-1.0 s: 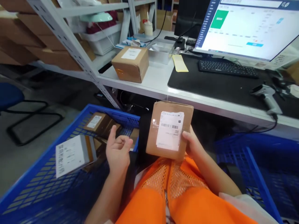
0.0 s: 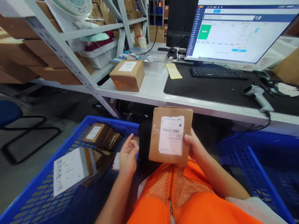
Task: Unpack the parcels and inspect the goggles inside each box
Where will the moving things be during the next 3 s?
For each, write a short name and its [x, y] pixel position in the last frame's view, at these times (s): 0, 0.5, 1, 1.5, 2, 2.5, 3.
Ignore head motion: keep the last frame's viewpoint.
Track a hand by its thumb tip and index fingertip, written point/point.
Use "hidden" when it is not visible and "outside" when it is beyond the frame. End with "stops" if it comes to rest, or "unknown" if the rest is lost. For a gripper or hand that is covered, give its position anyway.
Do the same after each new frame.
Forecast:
left hand: [140, 146]/[133, 135] [141, 145]/[134, 137] [144, 150]/[148, 141] [148, 155]/[153, 139] [149, 155]/[153, 140] [152, 160]/[153, 137] unknown
right hand: [184, 135]/[182, 120] [185, 137]/[183, 122] [186, 138]/[183, 124] [186, 139]/[184, 125] [186, 139]/[183, 124] [185, 137]/[183, 122] [187, 117]/[185, 111]

